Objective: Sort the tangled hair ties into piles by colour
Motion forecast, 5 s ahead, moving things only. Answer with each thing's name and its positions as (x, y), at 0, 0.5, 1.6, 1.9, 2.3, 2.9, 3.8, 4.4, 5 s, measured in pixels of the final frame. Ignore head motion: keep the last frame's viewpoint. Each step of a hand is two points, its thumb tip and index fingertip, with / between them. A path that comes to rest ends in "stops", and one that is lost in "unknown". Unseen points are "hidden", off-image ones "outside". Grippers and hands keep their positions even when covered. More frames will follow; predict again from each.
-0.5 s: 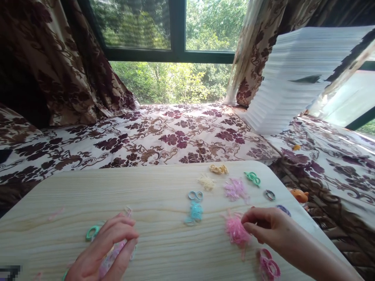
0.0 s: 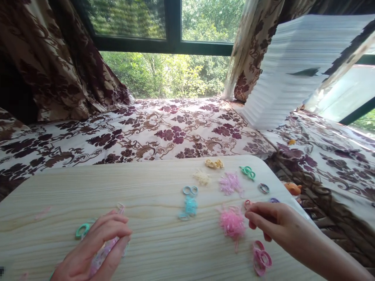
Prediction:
right hand: (246, 214)/(257, 231) (248, 224)/(249, 233) (240, 169)/(235, 173) (234, 173)/(231, 177) (243, 183)/(238, 187) (226, 177)/(226, 172) (225, 183)/(219, 186) (170, 228)/(167, 220) (165, 239)/(163, 236)

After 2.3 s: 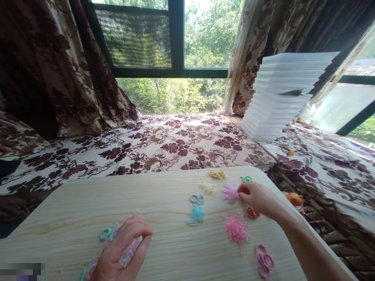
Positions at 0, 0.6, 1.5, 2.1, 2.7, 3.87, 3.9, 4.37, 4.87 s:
green hair tie: (106, 233) (106, 233) (106, 233) (106, 233) (102, 233) (164, 253) (164, 255) (188, 223) (250, 180)
left hand: (148, 239)/(149, 236) (149, 235)/(149, 235) (121, 216)/(127, 214) (82, 218)/(92, 217) (94, 237)/(102, 238) (158, 254)/(162, 258) (159, 255)/(163, 259) (153, 243)/(158, 246) (142, 232)/(148, 236)
right hand: (244, 192)/(240, 196) (228, 187)/(229, 182) (227, 190)/(223, 194) (181, 233)/(177, 226) (178, 241)/(175, 240) (160, 265)/(162, 255) (160, 266)/(163, 256) (187, 232)/(191, 231) (251, 176)/(251, 172)

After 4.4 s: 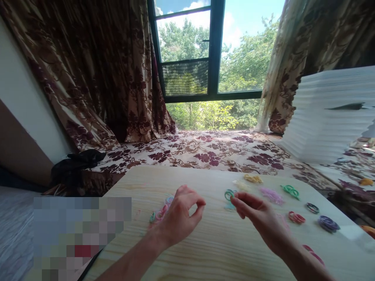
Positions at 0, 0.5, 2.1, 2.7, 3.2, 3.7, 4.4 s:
green hair tie: (229, 195) (292, 189) hidden hidden hidden hidden hidden
green hair tie: (153, 217) hidden (154, 215) (165, 199) (177, 197) (199, 203) (206, 214)
left hand: (201, 205)/(205, 208) (193, 197)/(197, 200) (150, 213)/(157, 212) (161, 200)/(166, 200) (177, 194)/(182, 193) (202, 202)/(199, 199) (209, 210)/(206, 210)
right hand: (230, 195)/(231, 205) (292, 184)/(293, 181) unknown

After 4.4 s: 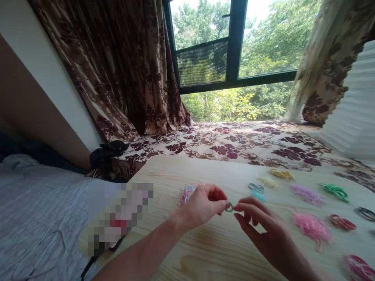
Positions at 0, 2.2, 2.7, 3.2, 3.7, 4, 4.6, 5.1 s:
green hair tie: (229, 207) (350, 199) hidden hidden hidden hidden hidden hidden
thin pink elastic band: hidden (243, 219) hidden hidden hidden (237, 222) (240, 222) (253, 220)
left hand: (232, 203)/(227, 203) (216, 191)/(219, 195) (216, 193)/(219, 198) (222, 202)/(225, 207) (234, 219)/(236, 218) (232, 218)/(232, 224) (233, 215)/(232, 223) (232, 214)/(232, 221)
right hand: (239, 213)/(234, 212) (348, 184)/(344, 179) (317, 184)/(306, 182) (247, 216)/(244, 221) (246, 220)/(247, 231) (242, 222)/(243, 233) (242, 222)/(237, 225) (256, 217)/(259, 230)

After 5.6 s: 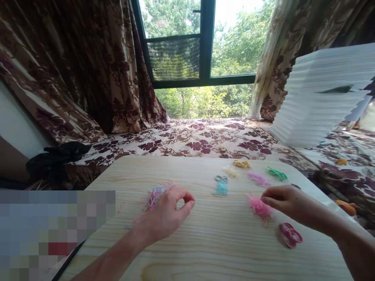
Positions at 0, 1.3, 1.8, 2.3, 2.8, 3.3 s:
left hand: (191, 202)/(193, 206) (131, 172)/(127, 168) (145, 175)/(144, 176) (163, 185)/(165, 184) (192, 210)/(193, 202) (196, 218)/(199, 209)

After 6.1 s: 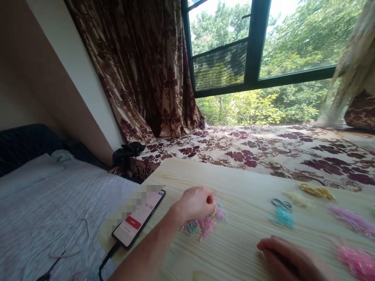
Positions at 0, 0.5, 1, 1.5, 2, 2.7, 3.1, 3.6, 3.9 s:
yellow hair tie: (214, 210) (214, 210) (218, 211) (220, 204) (268, 239) (273, 241) (322, 203) (343, 195) (347, 200)
left hand: (211, 206)/(212, 211) (209, 202)/(210, 207) (218, 217)/(217, 216) (217, 201)/(219, 206) (257, 240)/(259, 246) (256, 235)/(258, 239) (245, 226)/(250, 229) (234, 211)/(238, 214) (221, 192)/(222, 197)

